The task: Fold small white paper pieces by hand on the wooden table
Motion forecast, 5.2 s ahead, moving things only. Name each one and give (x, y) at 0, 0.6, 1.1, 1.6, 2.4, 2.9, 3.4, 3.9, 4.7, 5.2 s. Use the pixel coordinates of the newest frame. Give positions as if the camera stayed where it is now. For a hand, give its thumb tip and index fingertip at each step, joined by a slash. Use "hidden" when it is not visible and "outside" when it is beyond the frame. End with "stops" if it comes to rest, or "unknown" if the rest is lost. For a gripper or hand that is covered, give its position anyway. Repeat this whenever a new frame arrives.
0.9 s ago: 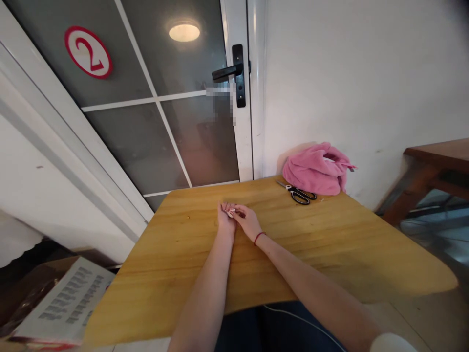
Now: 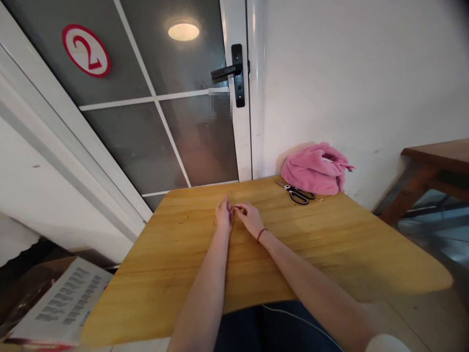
small stack of white patterned paper pieces: (229, 209) (228, 205) (230, 204) (228, 205) (229, 204) (223, 209) (224, 210) (224, 210) (234, 208) (240, 209)
left hand: (226, 196)/(228, 204) (225, 197)/(228, 201) (227, 197)/(231, 202) (231, 198)/(235, 202) (227, 197)/(232, 201) (219, 202)/(222, 204) (219, 201)/(221, 203) (220, 200)/(221, 206) (228, 199)/(231, 205) (233, 202)/(237, 205)

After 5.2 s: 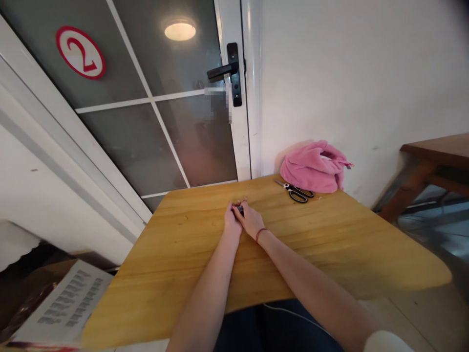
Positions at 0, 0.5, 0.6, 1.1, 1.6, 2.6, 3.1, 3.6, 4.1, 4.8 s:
small stack of white patterned paper pieces: (239, 209) (232, 212) (231, 213) (226, 215) (227, 214) (233, 212) (227, 211) (231, 209) (233, 208) (227, 211)
left hand: (232, 202)/(236, 205) (222, 204)/(225, 209) (220, 205)/(223, 209) (214, 206)/(216, 209) (219, 205)/(219, 208) (226, 206)/(228, 208) (219, 205)/(219, 208) (223, 204)/(225, 207) (228, 204)/(230, 205) (217, 205)/(218, 205)
right hand: (235, 209)/(238, 205) (230, 215)/(233, 211) (230, 216)/(233, 213) (228, 219)/(231, 216) (229, 217)/(232, 214) (230, 215)/(236, 209) (230, 214)/(235, 213) (232, 211)/(236, 210) (233, 210)/(237, 207) (231, 213)/(237, 211)

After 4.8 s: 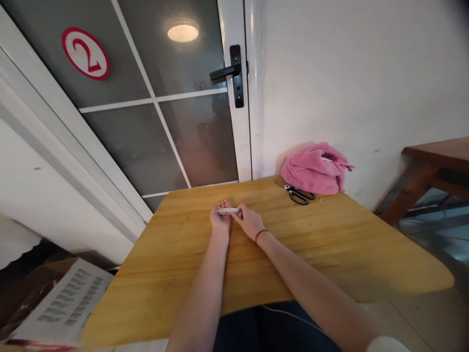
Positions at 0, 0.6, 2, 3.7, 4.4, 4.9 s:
left hand: (218, 205)/(219, 205) (228, 204)/(229, 206) (227, 205)/(227, 206) (234, 204)/(235, 204) (223, 202)/(227, 200) (228, 202)/(227, 198)

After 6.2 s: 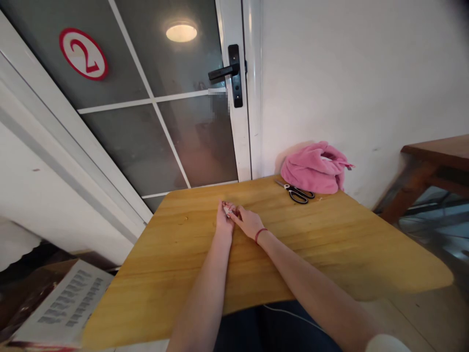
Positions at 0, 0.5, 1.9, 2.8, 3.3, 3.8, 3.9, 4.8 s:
small stack of white patterned paper pieces: (227, 210) (228, 210) (230, 210) (226, 215) (225, 212) (238, 209) (238, 208) (243, 208)
left hand: (221, 199)/(224, 205) (222, 198)/(225, 205) (222, 196)/(225, 209) (212, 202)/(219, 213) (215, 206)/(221, 209) (229, 202)/(233, 205) (233, 201)/(236, 204) (242, 204)/(244, 206)
right hand: (230, 215)/(236, 215) (231, 214)/(237, 214) (232, 212)/(238, 212) (228, 218)/(233, 212) (228, 218)/(235, 209) (235, 210)/(240, 207) (236, 209)/(241, 207) (244, 201)/(243, 208)

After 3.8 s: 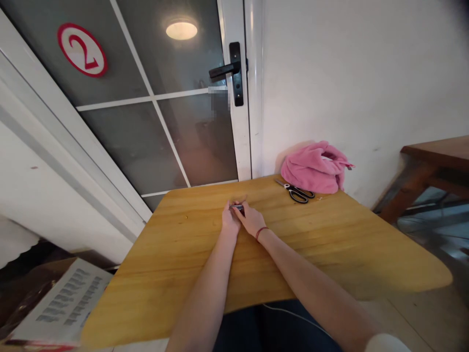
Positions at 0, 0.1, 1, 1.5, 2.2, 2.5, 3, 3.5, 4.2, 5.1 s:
left hand: (230, 201)/(234, 204) (233, 200)/(236, 203) (242, 204)/(245, 205) (240, 203)/(244, 207) (228, 204)/(230, 205) (241, 202)/(243, 205) (240, 203)/(241, 202) (237, 204)/(241, 205) stops
right hand: (235, 209)/(241, 206) (237, 208)/(241, 206) (245, 200)/(243, 207) (244, 201)/(242, 209) (252, 198)/(247, 205) (256, 195)/(251, 203) (245, 201)/(245, 205) (239, 206)/(244, 204) (241, 202)/(242, 204) (244, 201)/(244, 204)

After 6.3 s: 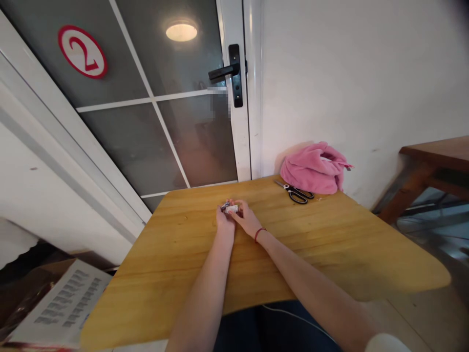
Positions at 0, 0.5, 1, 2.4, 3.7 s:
right hand: (232, 212)/(235, 203) (234, 211)/(237, 202) (233, 212)/(234, 206) (235, 213)/(233, 210) (241, 200)/(241, 201)

